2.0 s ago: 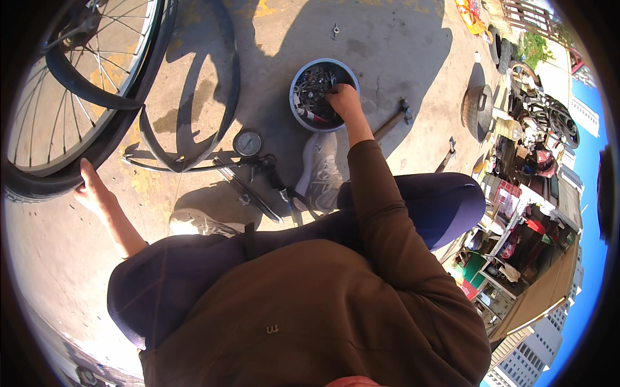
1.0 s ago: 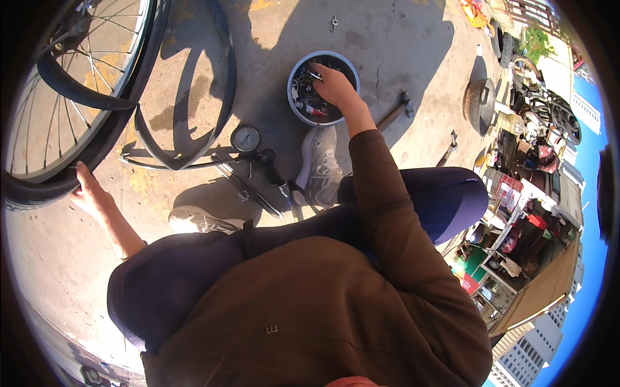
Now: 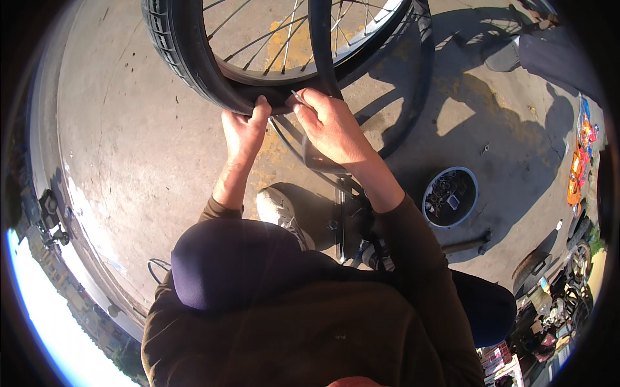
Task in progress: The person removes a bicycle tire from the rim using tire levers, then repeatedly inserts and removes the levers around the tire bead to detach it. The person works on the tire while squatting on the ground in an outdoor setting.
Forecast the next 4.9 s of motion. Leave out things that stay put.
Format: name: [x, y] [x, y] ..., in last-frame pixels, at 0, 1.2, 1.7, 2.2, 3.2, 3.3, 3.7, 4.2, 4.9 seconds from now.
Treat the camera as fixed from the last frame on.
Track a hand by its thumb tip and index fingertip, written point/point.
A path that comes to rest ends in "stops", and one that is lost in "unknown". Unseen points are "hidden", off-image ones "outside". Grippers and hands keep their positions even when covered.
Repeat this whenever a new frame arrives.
small thin metal pick: [295, 96] [279, 92] [278, 93] [278, 94] [273, 96] [271, 93] [275, 90] stops
right hand: [299, 109]/[298, 102] [290, 94]/[291, 93] [290, 98]/[291, 95] [286, 98]/[291, 95] [283, 97]/[285, 94] stops

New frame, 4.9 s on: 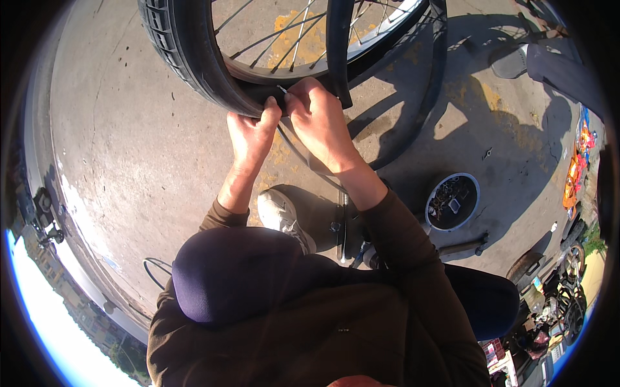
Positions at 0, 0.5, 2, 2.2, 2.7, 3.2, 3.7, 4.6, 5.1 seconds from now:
small thin metal pick: [283, 89] [289, 84] [300, 101] [293, 97] [290, 92] [286, 92] stops
right hand: [288, 97]/[293, 94] [283, 92]/[283, 84] [298, 111]/[293, 96] [295, 103]/[284, 85] [293, 99]/[290, 87] [296, 95]/[292, 88] [291, 96]/[289, 91] stops

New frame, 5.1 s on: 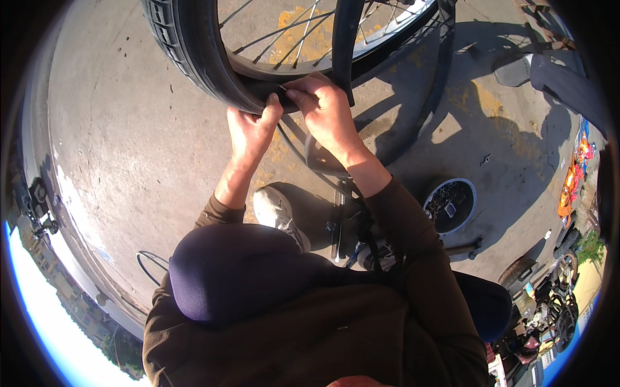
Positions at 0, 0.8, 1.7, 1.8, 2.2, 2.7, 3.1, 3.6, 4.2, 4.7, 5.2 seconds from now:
black bicycle tire: [207, 70] [193, 67] [152, 52] [155, 53] [161, 54] [163, 54] [166, 54] [165, 52] [166, 48] [170, 51] [171, 51]
left hand: [274, 94]/[273, 99] [273, 97]/[268, 91] [263, 101]/[249, 86] [264, 101]/[251, 86] [266, 101]/[255, 85] [267, 98]/[259, 89] [269, 99]/[263, 90] [268, 98]/[263, 90] stops
right hand: [294, 92]/[288, 86] [292, 92]/[289, 87] [285, 92]/[287, 88] [287, 93]/[289, 88] [285, 94]/[287, 89] [284, 95]/[289, 90] [282, 95]/[286, 91] [282, 95]/[286, 91] [284, 93]/[284, 89] [286, 91]/[286, 84] [282, 98]/[280, 82]

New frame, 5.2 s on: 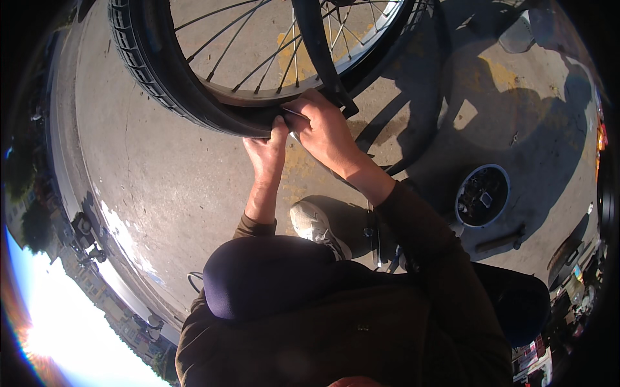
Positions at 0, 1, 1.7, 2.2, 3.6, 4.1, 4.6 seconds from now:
small thin metal pick: [292, 112] [287, 109] [276, 120] [277, 118] [246, 109] stops
black bicycle tire: [183, 97] [186, 95] [188, 83] [232, 73] [237, 55] stops
left hand: [279, 116]/[276, 112] [278, 115]/[279, 117] [262, 104]/[265, 108] [260, 127]/[256, 125] [241, 122]/[263, 112] [245, 123]/[263, 111] [246, 126]/[263, 114]
right hand: [293, 119]/[287, 105] [291, 116]/[285, 103] [275, 127]/[270, 110] [262, 131]/[261, 126] [264, 97]/[266, 92] [262, 99]/[267, 94] [262, 98]/[265, 99]

